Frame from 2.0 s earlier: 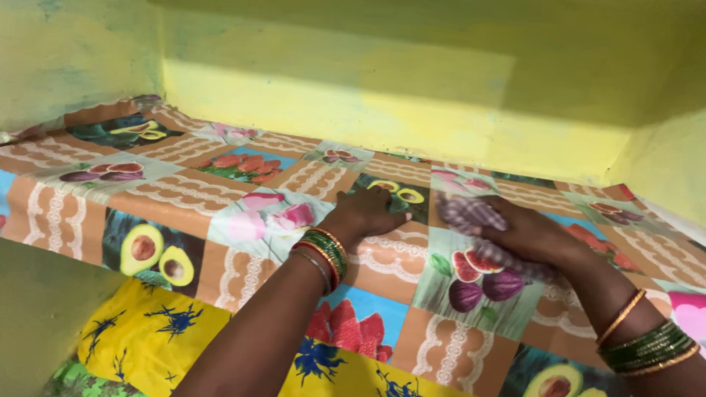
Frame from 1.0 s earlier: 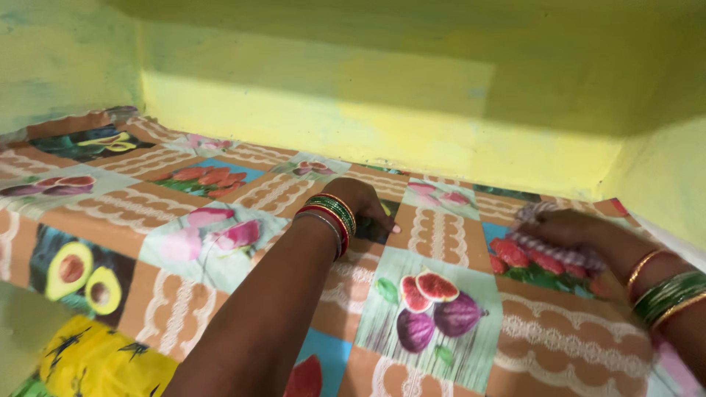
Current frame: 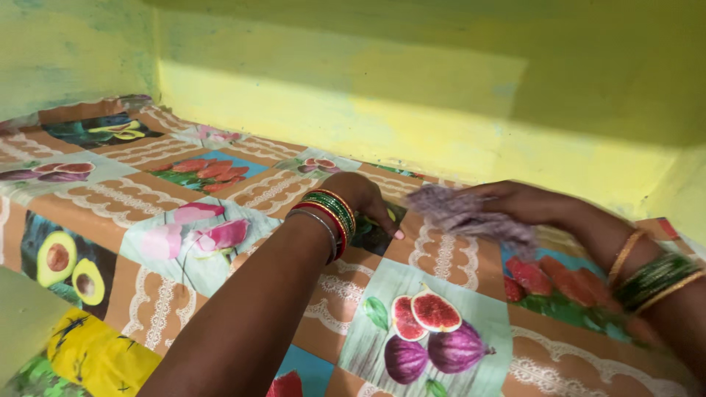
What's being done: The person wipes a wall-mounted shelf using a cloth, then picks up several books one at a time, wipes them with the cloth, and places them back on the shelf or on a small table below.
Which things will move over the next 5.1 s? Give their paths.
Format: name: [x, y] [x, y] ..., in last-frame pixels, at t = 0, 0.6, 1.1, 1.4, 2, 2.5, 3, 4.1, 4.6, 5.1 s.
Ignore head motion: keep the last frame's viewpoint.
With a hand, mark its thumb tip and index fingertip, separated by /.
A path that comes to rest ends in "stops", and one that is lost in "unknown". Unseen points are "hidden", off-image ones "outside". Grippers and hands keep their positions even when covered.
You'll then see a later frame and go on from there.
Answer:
purple and white checkered cloth: [469, 217] [431, 215] [595, 263] [418, 274] [272, 255] [299, 223] [285, 203] [189, 160] [125, 199] [250, 209]
left hand: [396, 242]/[369, 218] [387, 238]/[360, 216] [300, 217]/[291, 188] [205, 226]/[197, 221] [204, 240]/[204, 237] [219, 233]/[219, 227] [179, 210]/[184, 199] [125, 115]/[141, 134] [122, 132]/[106, 154] [201, 195]/[208, 191]
right hand: [483, 208]/[471, 201] [426, 226]/[416, 207] [573, 255]/[582, 237] [422, 281]/[433, 255] [274, 252]/[290, 226] [303, 215]/[308, 201] [291, 194]/[298, 182] [173, 154]/[178, 158] [89, 179]/[111, 179] [239, 213]/[261, 203]

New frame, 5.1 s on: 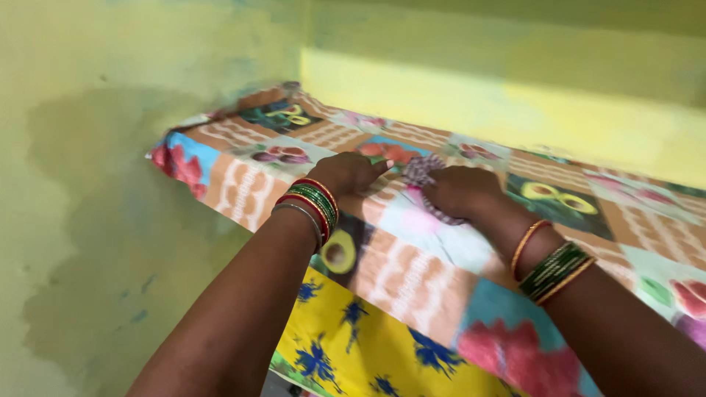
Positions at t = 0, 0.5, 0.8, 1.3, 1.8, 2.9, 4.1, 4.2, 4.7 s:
purple and white checkered cloth: [428, 185] [701, 256] outside [442, 281] outside outside outside outside outside
left hand: [382, 172]/[375, 168] [465, 207]/[433, 211] [470, 218]/[443, 210] [427, 250]/[404, 240] outside outside outside outside outside
right hand: [425, 189]/[433, 180] [690, 256]/outside outside [436, 297]/[431, 259] outside/[212, 385] outside outside outside outside

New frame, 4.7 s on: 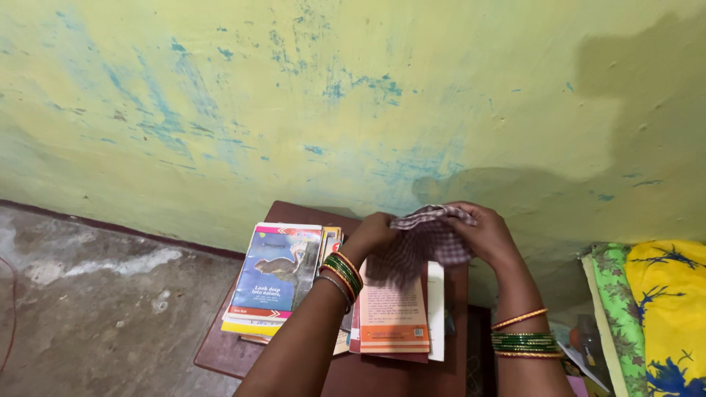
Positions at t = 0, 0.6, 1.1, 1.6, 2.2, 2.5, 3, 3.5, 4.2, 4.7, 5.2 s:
purple and white checkered cloth: [419, 240] [415, 244] [412, 266] [408, 277] [474, 213] [487, 185] [459, 225] [486, 195] [513, 121] [670, 90] [503, 173]
small bunch of peach-covered books: [393, 303] [393, 303] [393, 303] [392, 292] [392, 282] [388, 277] [398, 264] [412, 232] [412, 198] [425, 184] [442, 159]
left hand: [403, 230]/[402, 226] [414, 212]/[424, 207] [369, 264]/[368, 268] [363, 272]/[363, 280] [376, 256]/[373, 258] [373, 247]/[371, 249] [370, 234]/[377, 237] [397, 207]/[374, 197] [392, 171]/[393, 173] [402, 155]/[406, 159] [421, 128]/[424, 133]
right hand: [444, 222]/[442, 211] [419, 230]/[419, 209] [417, 265]/[428, 263] [420, 284]/[431, 274] [479, 220]/[486, 221] [494, 204]/[511, 198] [439, 233]/[450, 232] [448, 209]/[459, 198] [508, 174]/[509, 155] [598, 154]/[662, 139] [531, 193]/[521, 176]

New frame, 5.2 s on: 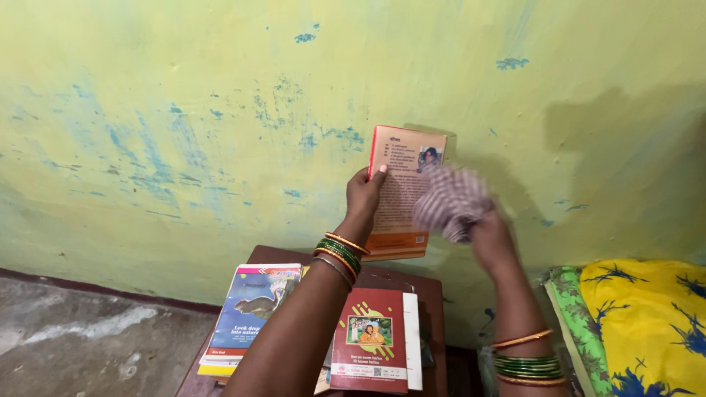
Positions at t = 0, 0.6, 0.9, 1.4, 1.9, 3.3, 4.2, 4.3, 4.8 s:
purple and white checkered cloth: [453, 203] [426, 250] [569, 183] [480, 201] [425, 286] [439, 248] [523, 160] [450, 194] [543, 174]
small bunch of peach-covered books: [402, 192] [405, 212] [405, 229] [405, 228] [415, 222] [393, 220] [403, 230] stops
left hand: [385, 169]/[388, 174] [385, 191]/[387, 195] [386, 203]/[388, 208] [387, 203]/[389, 206] [394, 200]/[397, 202] [365, 201]/[369, 199] [380, 204]/[387, 208] [382, 203]/[389, 206] [386, 203]/[392, 205]
right hand: [476, 218]/[468, 205] [442, 253]/[432, 237] [524, 195]/[550, 189] [501, 211]/[496, 195] [448, 274]/[437, 262] [452, 243]/[447, 228] [506, 192]/[505, 174] [469, 216]/[466, 202] [522, 198]/[540, 185]

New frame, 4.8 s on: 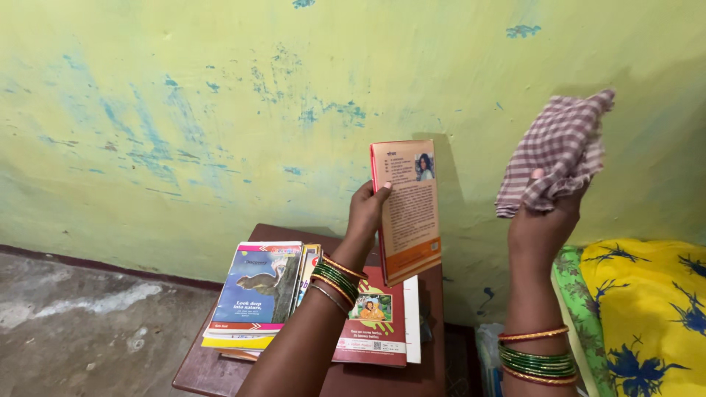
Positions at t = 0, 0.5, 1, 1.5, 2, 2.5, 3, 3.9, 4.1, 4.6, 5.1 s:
purple and white checkered cloth: [555, 152] [448, 210] [430, 188] [504, 196] [523, 142] [591, 119] [459, 203] [576, 151] [425, 274] [543, 193] [527, 216]
small bunch of peach-covered books: [407, 210] [399, 208] [408, 161] [444, 182] [431, 181] [423, 177] [420, 182] [409, 199] [405, 195] [407, 179] [432, 184]
left hand: [388, 184]/[393, 185] [384, 184]/[375, 181] [418, 164]/[393, 159] [410, 163]/[417, 171] [399, 168]/[408, 173] [393, 166]/[401, 163] [391, 170]/[399, 168] [378, 183]/[387, 182] [373, 180]/[380, 178] [368, 176]/[379, 175] [413, 194]/[418, 187]
right hand: [531, 178]/[551, 164] [455, 210]/[459, 198] [441, 222]/[447, 186] [477, 196]/[483, 186] [520, 186]/[514, 169] [569, 147]/[567, 134] [486, 205]/[475, 184] [539, 178]/[549, 162] [440, 257]/[430, 248] [535, 207]/[549, 207] [522, 219]/[519, 215]

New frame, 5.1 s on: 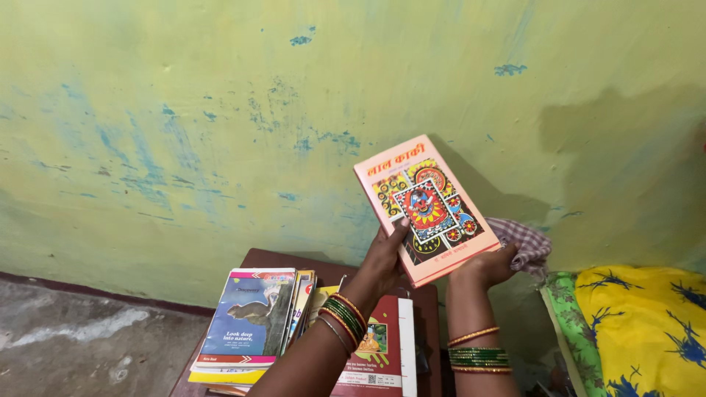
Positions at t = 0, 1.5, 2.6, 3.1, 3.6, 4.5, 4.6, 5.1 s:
purple and white checkered cloth: [521, 243] [433, 294] [440, 226] [412, 315] [468, 192] [411, 259] [474, 192] [417, 269]
small bunch of peach-covered books: [426, 210] [391, 296] [386, 236] [401, 238] [402, 231] [394, 216] stops
left hand: [407, 220]/[412, 213] [360, 300]/[361, 290] [362, 236]/[367, 235] [372, 233]/[380, 234] [372, 225]/[380, 227] [364, 217]/[373, 219] stops
right hand: [516, 246]/[512, 242] [427, 301]/[420, 300] [461, 234]/[456, 225] [426, 278]/[418, 270] [482, 228]/[479, 214] [437, 250]/[424, 236] [492, 211]/[478, 190] [439, 253]/[438, 234]

